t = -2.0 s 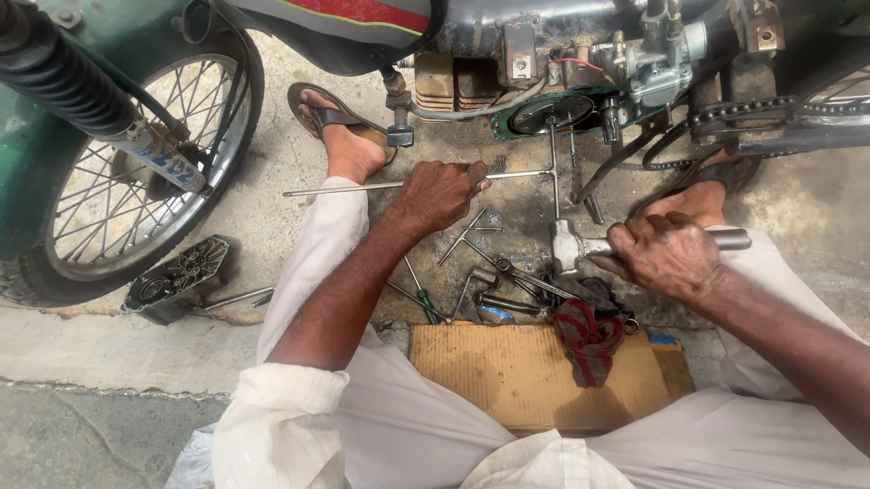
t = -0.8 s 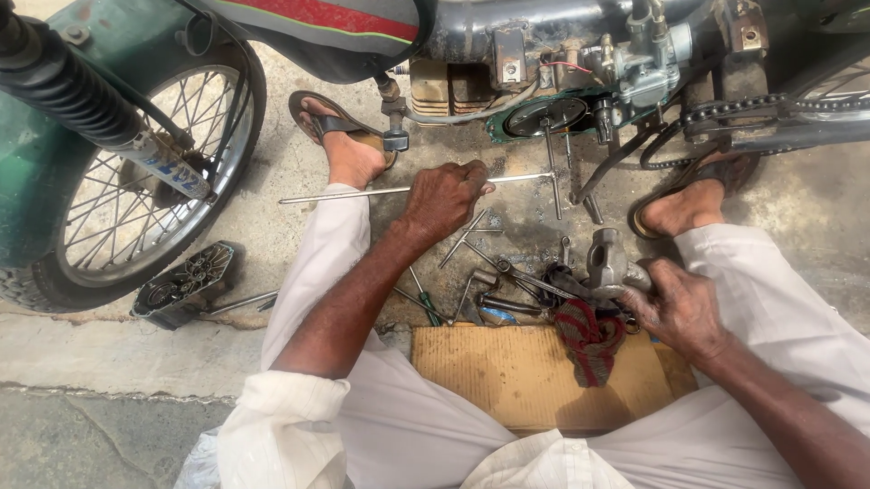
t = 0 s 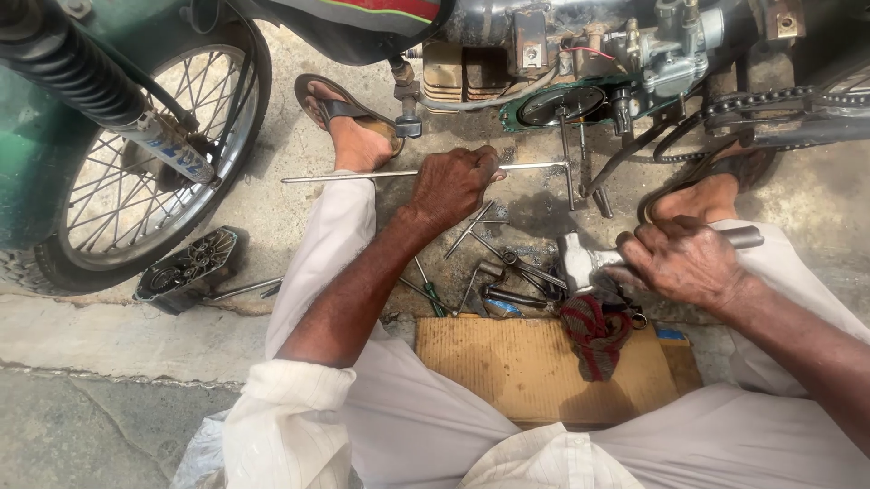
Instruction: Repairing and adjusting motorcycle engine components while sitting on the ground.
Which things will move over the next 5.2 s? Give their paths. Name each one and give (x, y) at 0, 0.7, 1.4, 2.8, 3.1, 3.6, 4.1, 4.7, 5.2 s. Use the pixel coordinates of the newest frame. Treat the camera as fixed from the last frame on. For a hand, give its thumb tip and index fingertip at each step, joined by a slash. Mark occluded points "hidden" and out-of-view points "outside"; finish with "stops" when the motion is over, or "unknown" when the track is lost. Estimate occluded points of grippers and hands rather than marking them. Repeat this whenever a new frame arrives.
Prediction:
steel hammer with metal handle: (646, 253) (640, 260) (651, 251) (638, 256) (648, 235) (642, 241) (646, 254) (656, 257) (645, 256)

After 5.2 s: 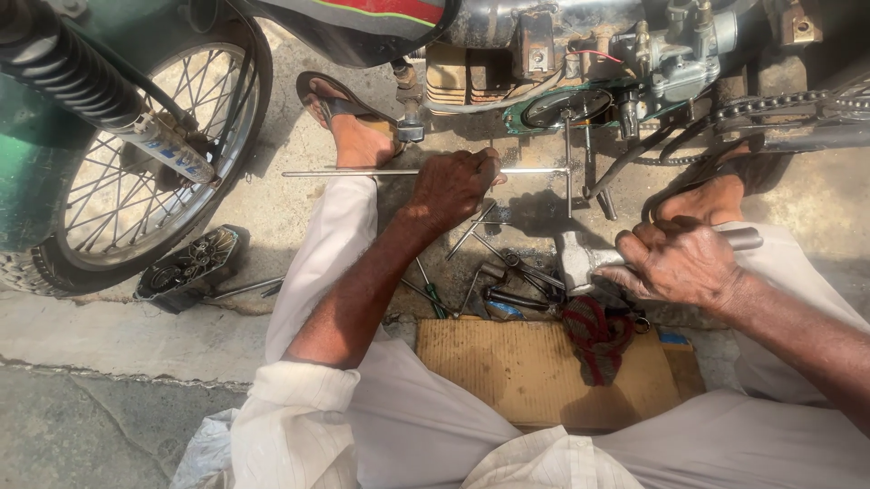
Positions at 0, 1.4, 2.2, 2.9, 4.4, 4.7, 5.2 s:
steel hammer with metal handle: (646, 254) (646, 234) (643, 254) (619, 302) (623, 287) stops
long steel T-handle socket wrench: (442, 171) (438, 169) (442, 171) (466, 232) (466, 288) stops
left hand: (497, 179)/(488, 158) (498, 175)/(485, 160) (499, 179)/(489, 160) (506, 225)/(507, 219) (536, 157)/(509, 112) (532, 161)/(508, 115) (539, 171)/(510, 112)
right hand: (605, 264)/(641, 242) (603, 269)/(635, 245) (606, 263)/(640, 240) (585, 296)/(600, 275) (592, 111)/(577, 120) (604, 109)/(579, 116) (607, 102)/(579, 113)

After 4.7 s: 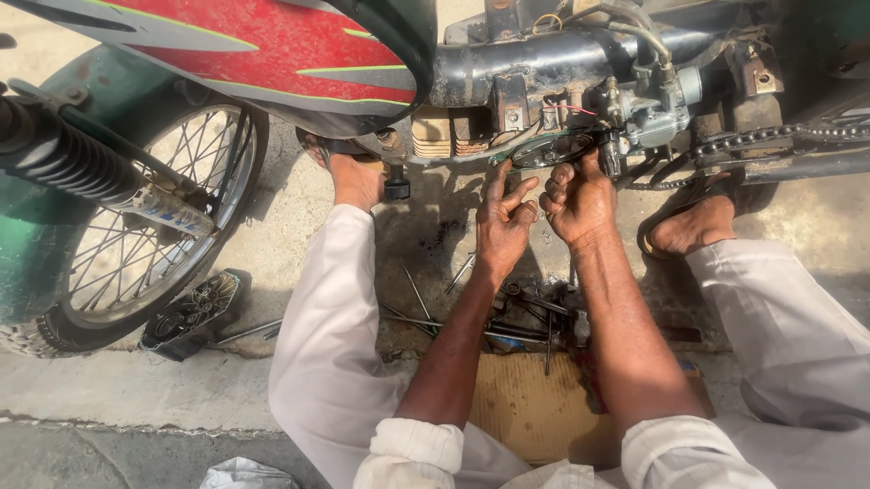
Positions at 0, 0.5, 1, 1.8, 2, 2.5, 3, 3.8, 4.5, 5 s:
left hand: (529, 202)/(503, 158) (536, 211)/(505, 155) (543, 221)/(511, 156) (548, 221)/(506, 154) (545, 224)/(508, 157) (546, 227)/(506, 159) (541, 213)/(509, 154) (554, 144)/(567, 171) (531, 149)/(549, 163) (521, 203)/(525, 197)
right hand: (597, 148)/(573, 155) (599, 141)/(572, 153) (601, 134)/(574, 140) (599, 145)/(576, 153) (591, 148)/(573, 143) (591, 151)/(578, 148) (616, 138)/(603, 153) (596, 138)/(567, 153) (594, 145)/(568, 160) (601, 187)/(588, 184)

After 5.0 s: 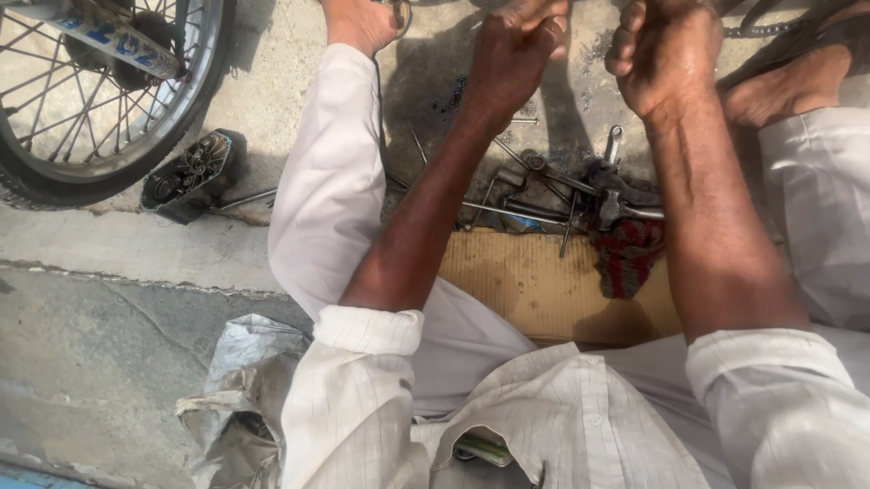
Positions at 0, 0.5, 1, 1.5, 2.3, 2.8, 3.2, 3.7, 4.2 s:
long steel T-handle socket wrench: (483, 208) (491, 203) (549, 187) (752, 87) outside outside outside (816, 11) outside
left hand: (548, 21)/(555, 14) (462, 142)/(462, 128) (517, 96)/(513, 68) (686, 6)/(685, 11) outside outside outside (503, 32)/(503, 19) (507, 210)/(511, 206)
right hand: outside (470, 206)/(466, 179) (552, 205)/(557, 179) (780, 166)/(786, 136) (844, 36)/(838, 34) (817, 33)/(813, 35) (826, 20)/(833, 17) (805, 29)/(811, 42) (796, 10)/(796, 16)

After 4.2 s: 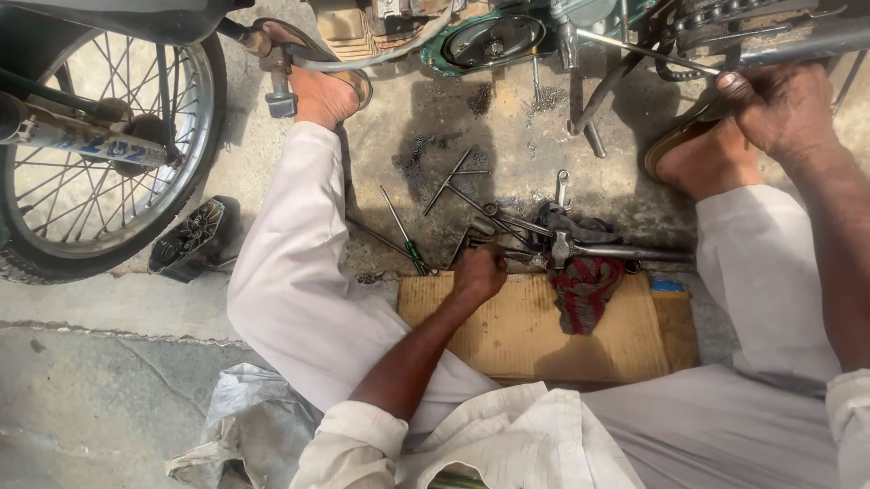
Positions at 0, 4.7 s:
right hand: (723, 83)/(727, 86) (663, 59)/(667, 42)

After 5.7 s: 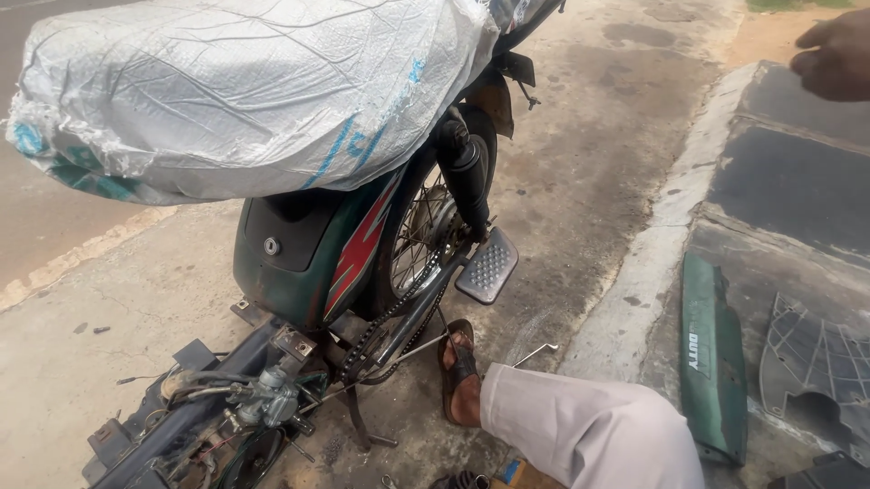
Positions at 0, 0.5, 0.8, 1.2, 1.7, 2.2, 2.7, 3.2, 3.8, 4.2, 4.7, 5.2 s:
steel hammer with metal handle: hidden hidden outside outside outside outside outside (499, 485) (464, 468) (545, 436) outside outside
right hand: (678, 142)/(682, 117) outside (438, 471)/(438, 472) (457, 461)/(464, 465) (445, 469)/(459, 464) (473, 461)/(478, 463) (485, 458)/(489, 457) (473, 457)/(479, 463) (444, 488)/(439, 472) (522, 467)/(516, 443) outside outside

